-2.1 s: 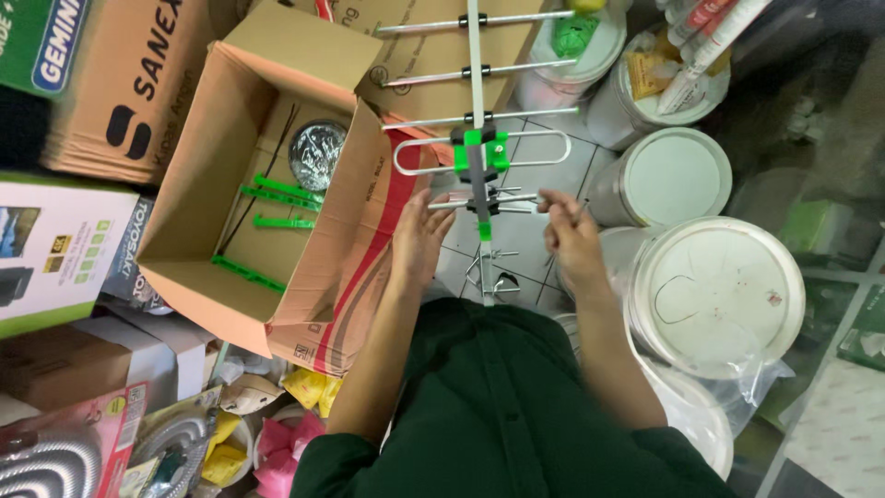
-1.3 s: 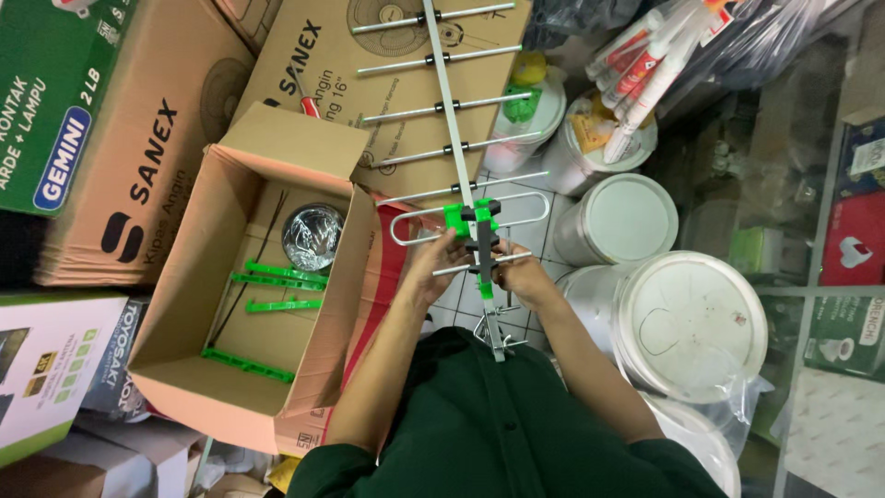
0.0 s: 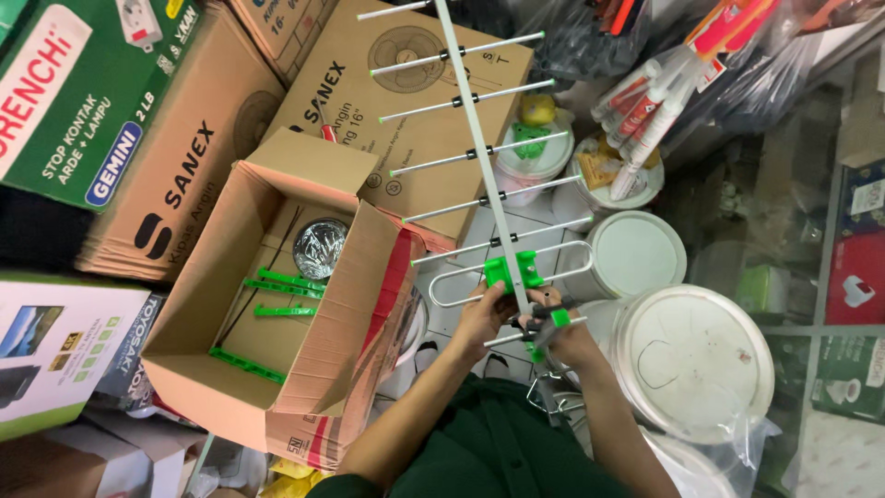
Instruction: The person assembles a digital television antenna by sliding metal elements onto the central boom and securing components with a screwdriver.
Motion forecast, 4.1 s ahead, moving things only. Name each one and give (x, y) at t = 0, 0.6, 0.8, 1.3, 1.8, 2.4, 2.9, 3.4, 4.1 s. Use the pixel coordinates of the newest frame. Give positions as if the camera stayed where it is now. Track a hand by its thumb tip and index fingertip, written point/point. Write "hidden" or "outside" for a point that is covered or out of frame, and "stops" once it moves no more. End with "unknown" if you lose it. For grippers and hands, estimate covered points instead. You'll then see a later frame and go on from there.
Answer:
silver TV antenna with green fittings: (512, 268) (530, 271) (538, 269) (533, 245) (474, 157) (433, 97) (446, 87) (442, 85) (439, 102)
short aluminium rod: hidden (564, 307) (571, 310) (566, 290) (516, 217) (540, 168) (512, 214) (519, 212) (512, 227)
left hand: (499, 285)/(508, 276) (513, 293)/(519, 272) (519, 290)/(525, 270) (513, 271)/(519, 246) (458, 187)/(464, 164) (427, 126)/(435, 105) (437, 121)/(443, 97) (385, 176)/(397, 146) (471, 169)/(487, 180)
right hand: (520, 320)/(520, 293) (534, 324)/(524, 298) (537, 321)/(528, 297) (527, 295)/(522, 271) (475, 218)/(479, 195) (522, 179)/(521, 154) (501, 223)/(487, 206) (502, 225)/(486, 217) (493, 237)/(479, 229)

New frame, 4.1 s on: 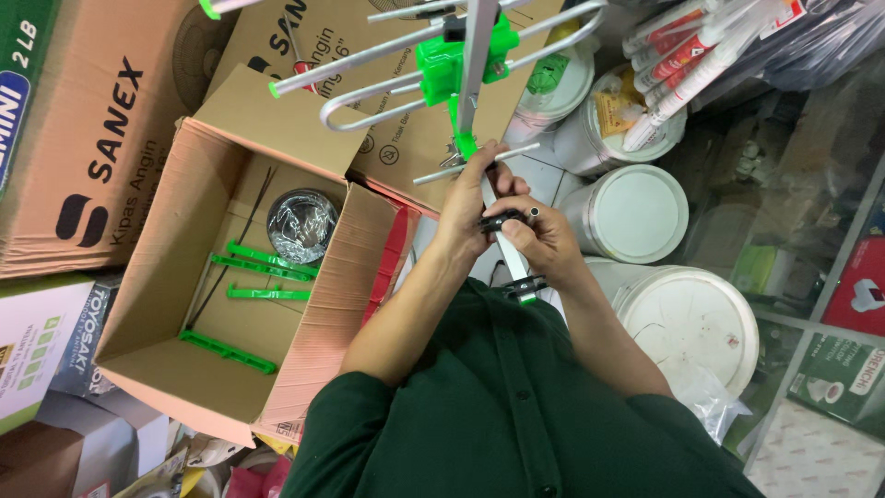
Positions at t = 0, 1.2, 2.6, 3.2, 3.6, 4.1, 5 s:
silver TV antenna with green fittings: (467, 61) (471, 56) (491, 55) (508, 53) (515, 53) (486, 47) (497, 44)
left hand: (488, 142)/(504, 154) (493, 144)/(490, 161) (495, 144)/(491, 165) (501, 143)/(491, 169) (498, 140)/(496, 161) (490, 138)/(488, 157) (490, 134)/(480, 171)
right hand: (508, 227)/(493, 216) (551, 220)/(523, 207) (552, 224)/(518, 206) (552, 225)/(517, 208) (541, 223)/(518, 206) (505, 227)/(515, 190) (493, 213)/(511, 199)

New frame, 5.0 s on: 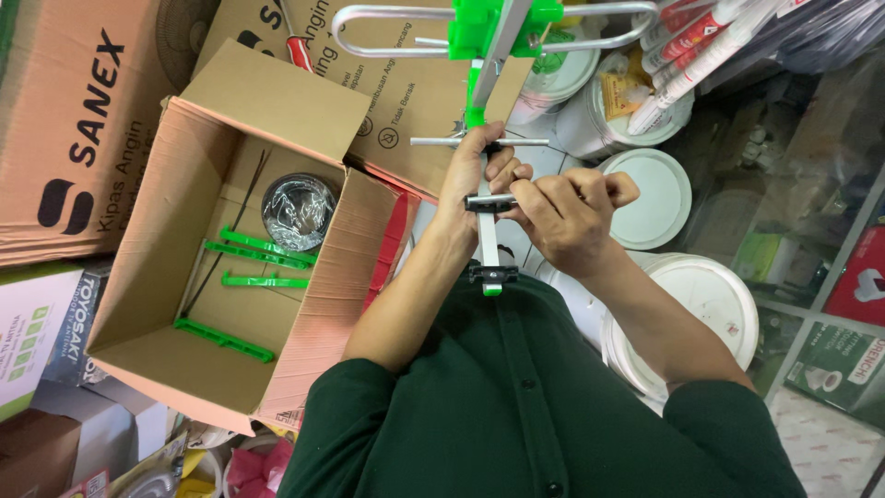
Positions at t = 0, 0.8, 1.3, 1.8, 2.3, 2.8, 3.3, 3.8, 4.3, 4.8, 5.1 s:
silver TV antenna with green fittings: (503, 25) (500, 24) (488, 19) (496, 19) (491, 22) (492, 27) (476, 24) (495, 24) (503, 25) stops
short aluminium rod: (536, 196) (539, 194) (537, 193) (535, 197) (536, 197) (517, 201) (509, 194) (502, 198) (499, 199) stops
right hand: (499, 201)/(518, 186) (499, 201)/(517, 185) (566, 194)/(571, 184) (563, 203)/(570, 195) (569, 201)/(577, 189) (553, 196)/(556, 198) (552, 194)/(552, 182) (550, 198)/(559, 199) (551, 193)/(552, 192) (539, 206)/(546, 198) (537, 204)/(543, 198)

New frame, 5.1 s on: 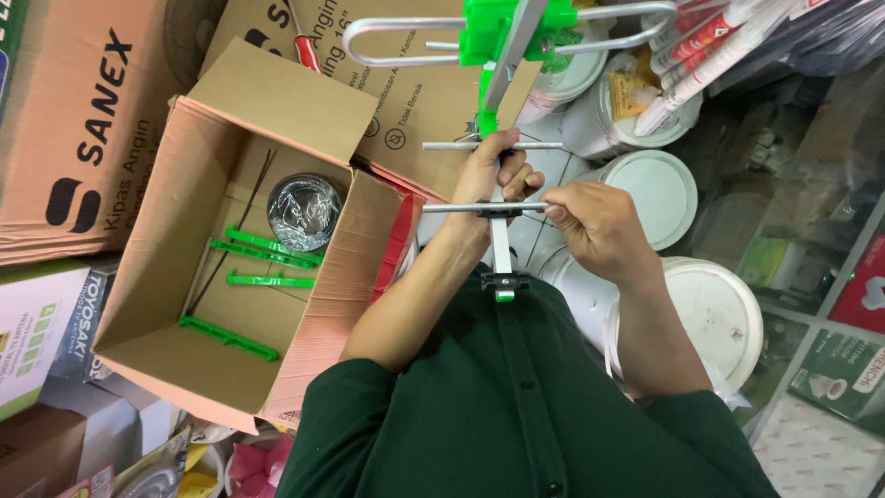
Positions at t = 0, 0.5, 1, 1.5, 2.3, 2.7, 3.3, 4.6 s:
silver TV antenna with green fittings: (517, 30) (509, 24) (493, 23) (475, 7) (476, 94) (479, 139) (505, 210) (493, 241)
short aluminium rod: (498, 208) (501, 201) (506, 194) (511, 182) (538, 249) (543, 284) (562, 351) (527, 292)
left hand: (514, 129)/(504, 153) (511, 125)/(502, 149) (503, 122)/(509, 138) (495, 118)/(469, 76) (523, 192)/(508, 160) (525, 231)/(513, 205) (540, 294)/(529, 270) (506, 287)/(522, 286)
right hand: (542, 209)/(548, 203) (587, 202)/(586, 188) (485, 237)/(495, 202) (499, 214)/(503, 187) (523, 281)/(533, 267) (531, 312)/(546, 298) (557, 383)/(569, 380) (525, 315)/(526, 308)

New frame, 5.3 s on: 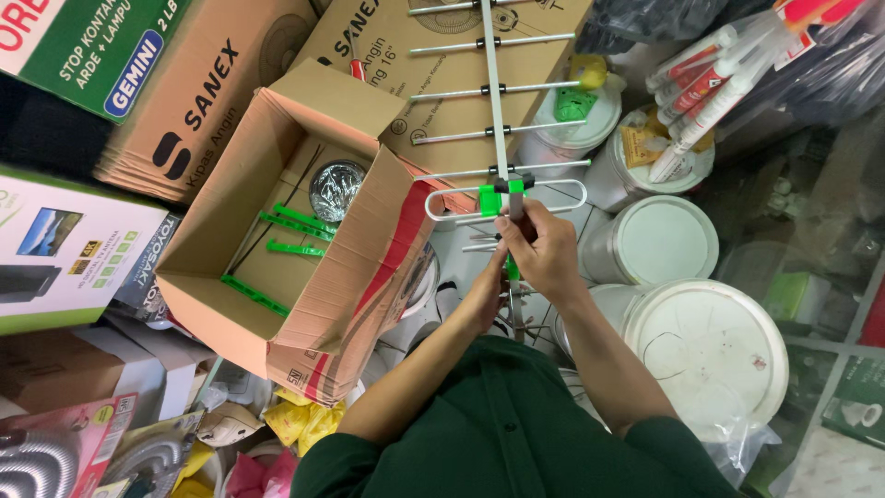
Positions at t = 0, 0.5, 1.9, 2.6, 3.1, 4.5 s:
silver TV antenna with green fittings: (503, 196) (504, 191) (536, 194) stops
short aluminium rod: (506, 243) (504, 240) (547, 239) stops
left hand: (499, 246)/(523, 261) (493, 246)/(519, 261) (496, 295)/(490, 269) (361, 304)/(357, 278) (251, 297)/(238, 275) (187, 251)/(171, 235)
right hand: (500, 220)/(505, 213) (506, 230)/(516, 197) (526, 290)/(524, 281) (373, 294)/(367, 286) (300, 262)/(289, 252) (268, 245)/(266, 235)

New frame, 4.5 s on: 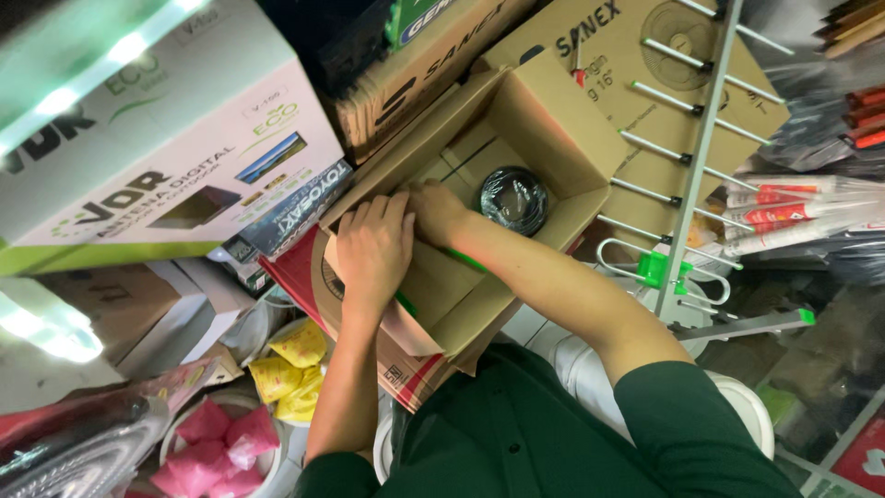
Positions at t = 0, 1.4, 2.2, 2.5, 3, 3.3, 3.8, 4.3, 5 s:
silver TV antenna with green fittings: (669, 271) (669, 271) (669, 271) (669, 271) (669, 271) (669, 271) (663, 289) (673, 293) (697, 300)
short aluminium rod: (691, 331) (691, 331) (691, 331) (691, 331) (691, 331) (691, 331) (699, 328) (705, 329) (734, 397)
short aluminium rod: hidden (413, 215) (684, 403) (741, 430) (814, 418) (755, 384) (714, 380) (723, 384) hidden
left hand: (410, 217)/(404, 195) (413, 218)/(403, 195) (646, 407)/(651, 394) (737, 436)/(750, 408) (678, 332)/(673, 317) (656, 306)/(659, 309) (675, 303)/(679, 304) (683, 315)/(683, 317) (738, 333)/(723, 345)
right hand: (410, 221)/(408, 209) (431, 217)/(429, 206) (697, 409)/(702, 401) (756, 442)/(753, 425) (788, 406)/(785, 403) (744, 378)/(730, 368) (692, 375)/(700, 348) (701, 387)/(700, 348) (700, 398)/(713, 355)

